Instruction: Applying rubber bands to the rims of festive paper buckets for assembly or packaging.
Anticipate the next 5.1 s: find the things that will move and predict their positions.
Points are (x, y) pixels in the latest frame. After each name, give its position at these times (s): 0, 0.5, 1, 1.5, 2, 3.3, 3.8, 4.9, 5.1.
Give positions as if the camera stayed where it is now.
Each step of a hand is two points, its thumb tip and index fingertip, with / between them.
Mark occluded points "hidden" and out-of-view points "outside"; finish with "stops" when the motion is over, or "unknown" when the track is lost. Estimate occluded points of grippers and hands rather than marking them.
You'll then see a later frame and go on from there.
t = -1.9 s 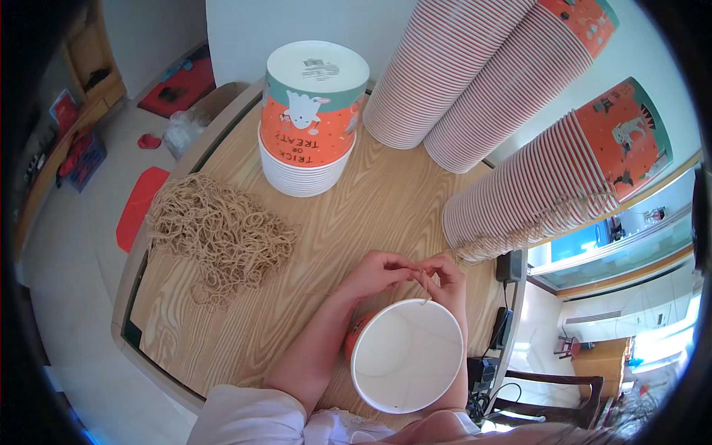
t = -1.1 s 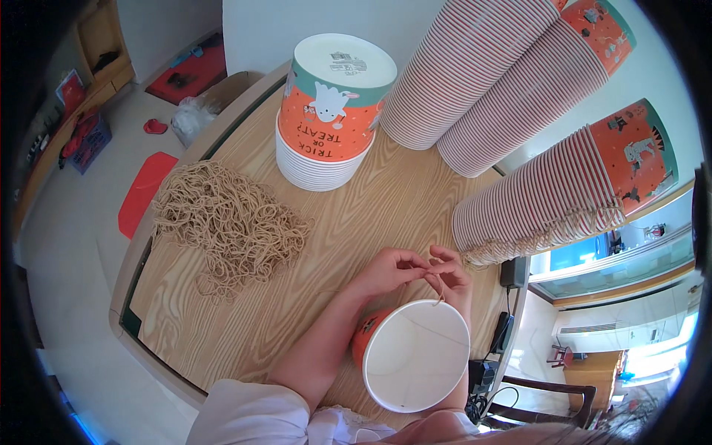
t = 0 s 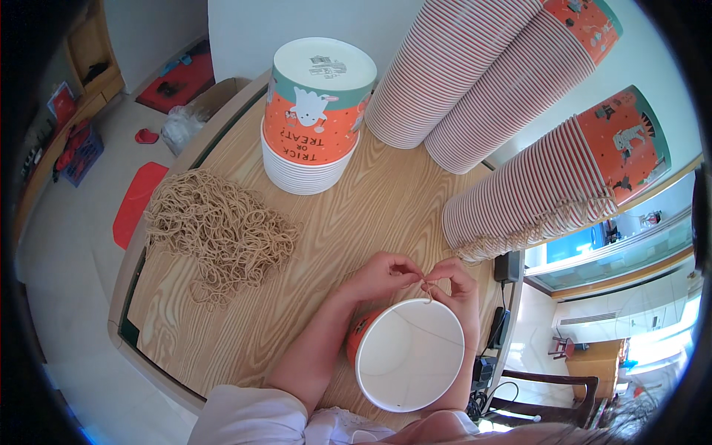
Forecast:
orange Halloween paper bucket with white interior: (407, 354) (408, 349) (405, 351) (402, 358) (403, 355) (399, 369) (394, 374) (407, 372) (404, 367)
piece of tan twine: (427, 288) (425, 286) (424, 286) (421, 283) (425, 289) (419, 296) (416, 303) (359, 342) (417, 303)
left hand: (417, 279)/(420, 277) (414, 274)/(416, 271) (414, 271)/(415, 269) (411, 266)/(411, 264) (415, 271)/(417, 263) (415, 279)/(415, 276) (410, 281)/(413, 275) (346, 350)/(402, 298) (376, 326)/(413, 295)
right hand: (424, 290)/(427, 277) (416, 290)/(422, 277) (420, 288)/(422, 275) (425, 307)/(426, 298) (424, 297)/(426, 289) (424, 314)/(425, 311) (433, 318)/(431, 301) (455, 303)/(457, 284) (421, 298)/(419, 276)

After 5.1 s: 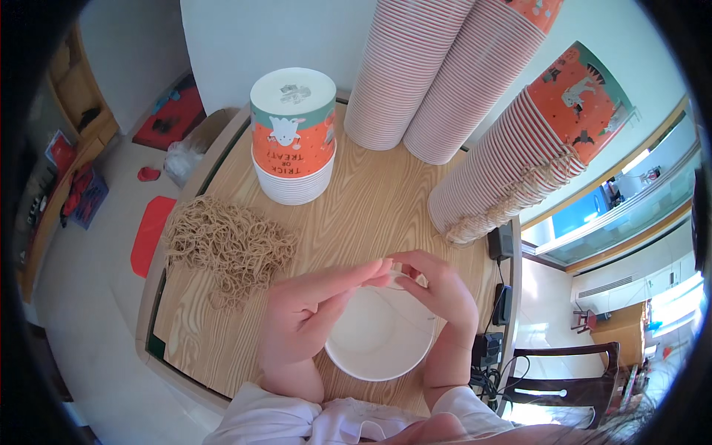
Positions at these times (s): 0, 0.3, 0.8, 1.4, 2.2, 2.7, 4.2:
orange Halloween paper bucket with white interior: (379, 328) (390, 320) (390, 344) (396, 347) stops
piece of tan twine: (394, 278) (389, 302) (415, 295) (414, 297) (421, 292) (423, 290) (405, 297)
left hand: (350, 294)/(374, 263) (375, 290)/(380, 274) (396, 297)/(389, 291) (414, 308)/(416, 288) (413, 298)/(414, 289) (419, 303)/(414, 295) (419, 301)/(419, 293)
right hand: (406, 278)/(400, 258) (452, 306)/(454, 285) (428, 296)/(430, 286) (424, 302)/(427, 294) (427, 297)/(434, 291) (425, 287)/(434, 291) (429, 295)/(438, 293)

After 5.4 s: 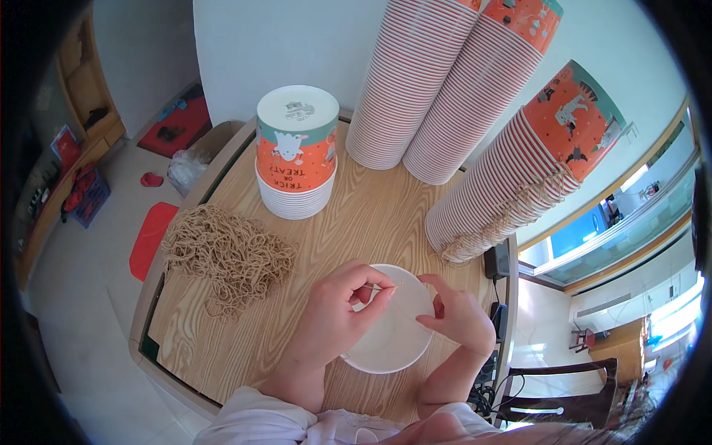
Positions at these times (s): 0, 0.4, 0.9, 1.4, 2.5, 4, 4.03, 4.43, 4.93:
orange Halloween paper bucket with white interior: (385, 320) (364, 298) (353, 303) (354, 304) (391, 270) (368, 361) (367, 363) (380, 365) (381, 356)
piece of tan twine: (376, 289) (399, 292) (395, 293) (396, 292) (405, 297) (355, 343) (349, 346) (364, 347) (368, 338)
left hand: (390, 294)/(385, 288) (405, 298)/(400, 293) (406, 293)/(401, 289) (405, 291)/(400, 287) (401, 282)/(406, 289) (383, 292)/(377, 290) (381, 297)/(376, 294) (370, 312)/(372, 301) (382, 303)/(379, 295)
right hand: (425, 317)/(423, 284) (421, 295)/(426, 269) (417, 299)/(421, 272) (416, 302)/(421, 274) (415, 311)/(423, 290) (403, 301)/(402, 296) (402, 303)/(401, 299) (386, 297)/(383, 293) (393, 286)/(393, 282)

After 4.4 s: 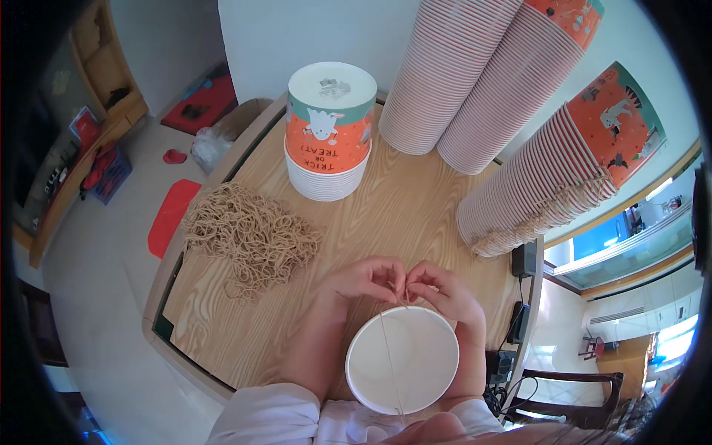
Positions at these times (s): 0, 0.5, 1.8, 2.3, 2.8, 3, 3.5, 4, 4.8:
orange Halloween paper bucket with white interior: (402, 359) (404, 351) (405, 356) (408, 358) (408, 357) (409, 357) (412, 359) (411, 344) (412, 349)
piece of tan twine: (386, 339) (391, 330) (407, 335) (408, 339) (411, 336) (414, 337) (423, 343) (413, 326) (413, 330)
left hand: (396, 303)/(399, 292) (408, 294)/(406, 286) (419, 305)/(431, 302) (424, 308)/(437, 304) (423, 307)/(433, 303) (425, 310)/(442, 303) (429, 310)/(437, 308) (424, 287)/(426, 288) (425, 280)/(425, 291)
right hand: (413, 288)/(411, 285) (421, 278)/(422, 274) (433, 282)/(435, 276) (441, 284)/(442, 278) (442, 278)/(445, 275) (442, 281)/(444, 277) (441, 288)/(444, 283) (440, 286)/(442, 281) (434, 287)/(436, 279)

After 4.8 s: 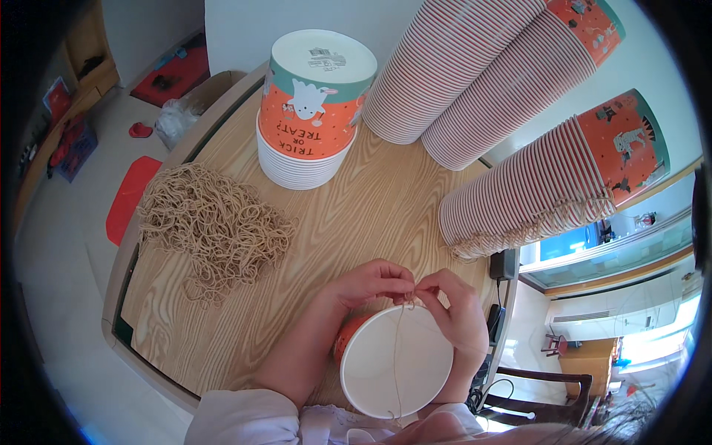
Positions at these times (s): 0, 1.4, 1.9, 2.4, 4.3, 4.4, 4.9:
right hand: (421, 295)/(423, 287) (423, 292)/(427, 285) (420, 292)/(425, 284) (422, 291)/(425, 285) (396, 304)/(408, 303) (395, 304)/(408, 304) (409, 303)/(414, 301)

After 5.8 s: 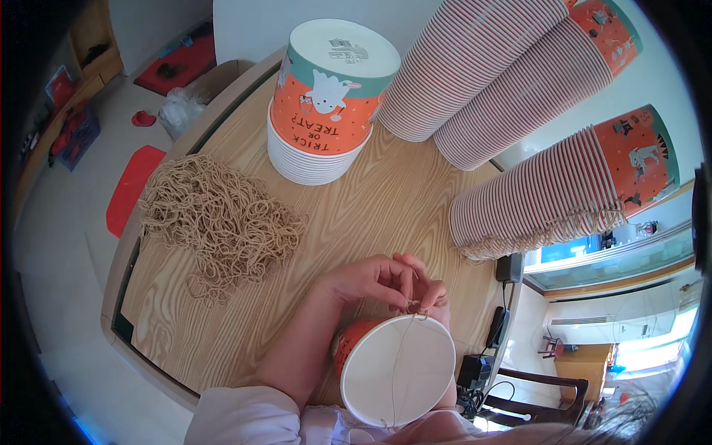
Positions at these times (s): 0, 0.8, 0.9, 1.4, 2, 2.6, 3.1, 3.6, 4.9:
orange Halloween paper bucket with white interior: (396, 369) (397, 366) (397, 366) (398, 364) (402, 362) (405, 358) (404, 355) stops
piece of tan twine: (400, 348) (402, 345) (402, 345) (404, 344) (407, 338) (417, 335) (417, 340) (404, 332) (410, 331)
left hand: (402, 307)/(400, 300) (411, 299)/(415, 299) (415, 300)/(414, 299) (416, 299)/(416, 299) (411, 293)/(410, 295) (414, 279)/(413, 282) (416, 302)/(424, 294) (407, 283)/(411, 279) (416, 280)/(416, 274)
right hand: (413, 313)/(425, 309) (419, 304)/(423, 306) (419, 304)/(423, 305) (423, 301)/(425, 303) (426, 299)/(428, 301) (418, 287)/(420, 281) (412, 289)/(416, 285) (414, 297)/(420, 288) (415, 279)/(425, 271)

